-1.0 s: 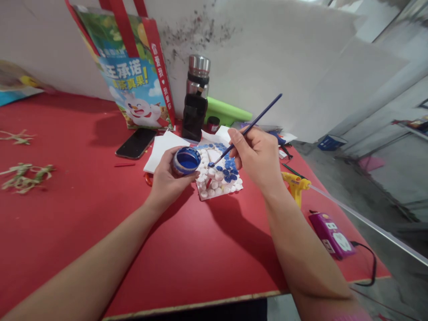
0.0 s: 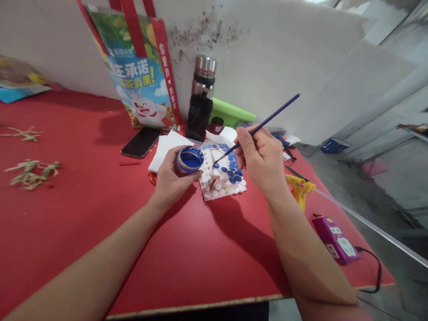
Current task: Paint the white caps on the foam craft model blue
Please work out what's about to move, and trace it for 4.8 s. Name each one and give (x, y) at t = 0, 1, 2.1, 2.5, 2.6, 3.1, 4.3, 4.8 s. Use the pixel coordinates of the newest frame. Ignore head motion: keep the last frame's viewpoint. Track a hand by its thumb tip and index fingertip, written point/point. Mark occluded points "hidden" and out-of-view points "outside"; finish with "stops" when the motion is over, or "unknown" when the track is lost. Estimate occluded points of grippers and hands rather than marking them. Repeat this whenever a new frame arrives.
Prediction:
blue paintbrush: (255, 129) (247, 118) (239, 123) (237, 124) (238, 124) (240, 123) (242, 122) (248, 119)
left hand: (203, 173)/(188, 149) (195, 167)/(181, 148) (198, 169)/(184, 149) stops
right hand: (236, 125)/(238, 146) (226, 119)/(229, 138) (219, 130)/(224, 145) (218, 133)/(223, 147) (218, 132)/(224, 146) (218, 132)/(223, 146) (218, 128)/(231, 148) (228, 122)/(234, 141)

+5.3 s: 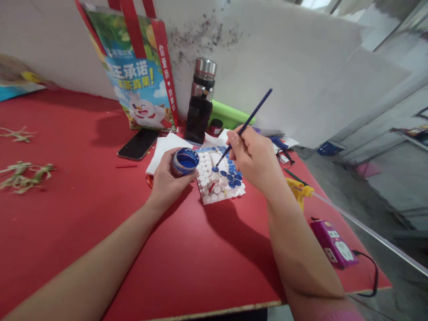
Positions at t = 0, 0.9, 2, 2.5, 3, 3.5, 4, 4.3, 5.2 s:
blue paintbrush: (243, 128) (251, 124) (252, 127) (248, 127) (253, 126) (252, 127) (289, 120) (269, 161) (222, 175)
left hand: (198, 173)/(184, 152) (199, 173)/(184, 152) (199, 172)/(185, 152) (199, 173)/(185, 152) (200, 174)/(185, 152) (200, 174)/(186, 153) (200, 173)/(185, 152) (201, 173)/(185, 152) (191, 167)/(176, 152)
right hand: (225, 131)/(233, 148) (231, 130)/(238, 147) (237, 120)/(245, 146) (233, 122)/(238, 145) (236, 120)/(241, 145) (236, 122)/(239, 146) (260, 116)/(251, 128) (238, 162)/(243, 148) (209, 181)/(211, 165)

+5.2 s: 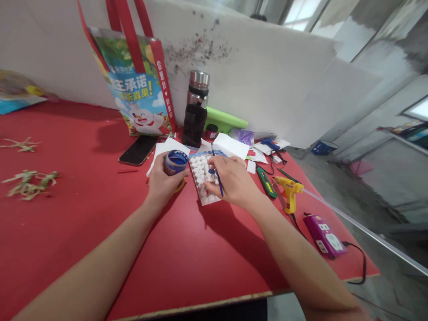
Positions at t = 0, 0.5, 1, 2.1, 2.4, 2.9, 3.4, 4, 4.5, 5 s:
small jar of blue paint: (176, 163) (176, 163) (175, 161) (180, 165) (180, 165) (184, 166) stops
blue paintbrush: (218, 176) (224, 196) (208, 174) (238, 128) (236, 131) (222, 138) (219, 140) (218, 141) (234, 134) (241, 133)
foam craft model with white and blue caps: (210, 178) (213, 197) (208, 183) (212, 176) stops
left hand: (189, 170)/(174, 157) (189, 169)/(175, 156) (188, 169)/(173, 155) (192, 172)/(178, 153) (192, 172)/(179, 153) (195, 174)/(182, 154) stops
right hand: (206, 182)/(207, 167) (211, 201)/(213, 186) (198, 181)/(204, 165) (219, 122)/(218, 144) (215, 129)/(216, 145) (201, 138)/(205, 155) (199, 140)/(205, 158) (198, 141)/(204, 159) (212, 135)/(214, 149) (218, 133)/(220, 148)

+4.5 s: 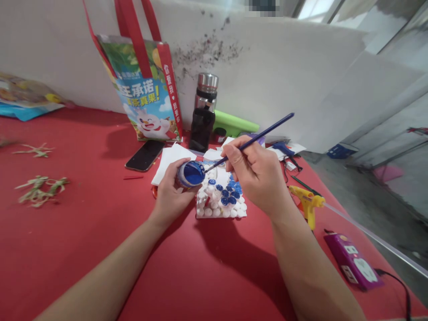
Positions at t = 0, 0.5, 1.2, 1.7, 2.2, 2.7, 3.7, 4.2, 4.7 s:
blue paintbrush: (247, 144) (256, 143) (250, 146) stops
right hand: (222, 145)/(224, 159) (230, 144)/(231, 159) (229, 148)/(235, 164) stops

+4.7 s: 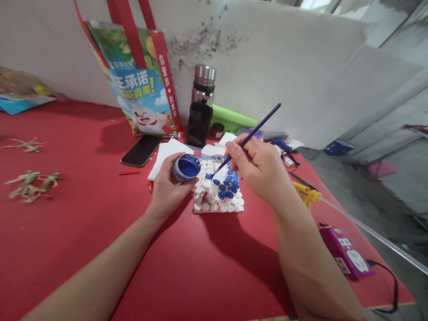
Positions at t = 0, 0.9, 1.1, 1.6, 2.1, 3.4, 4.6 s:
blue paintbrush: (245, 140) (248, 139) (247, 139) (295, 126) (254, 132) (239, 140) (241, 143)
right hand: (224, 142)/(231, 158) (222, 139)/(228, 157) (222, 139)/(229, 157) (274, 107)/(261, 125) (229, 130)/(231, 148) (220, 143)/(225, 154) (217, 142)/(230, 159)

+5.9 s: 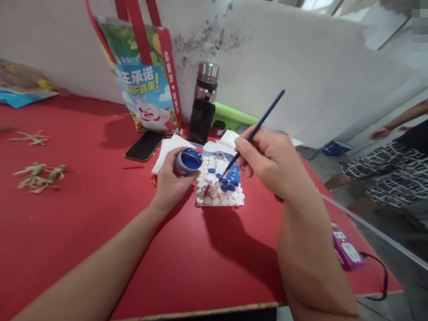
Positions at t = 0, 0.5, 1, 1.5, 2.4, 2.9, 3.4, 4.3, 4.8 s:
blue paintbrush: (251, 136) (258, 134) (287, 154) (280, 156) stops
right hand: (228, 137)/(240, 154) (234, 133)/(242, 149) (274, 152)/(259, 164) (263, 155)/(252, 168) (265, 152)/(254, 166) stops

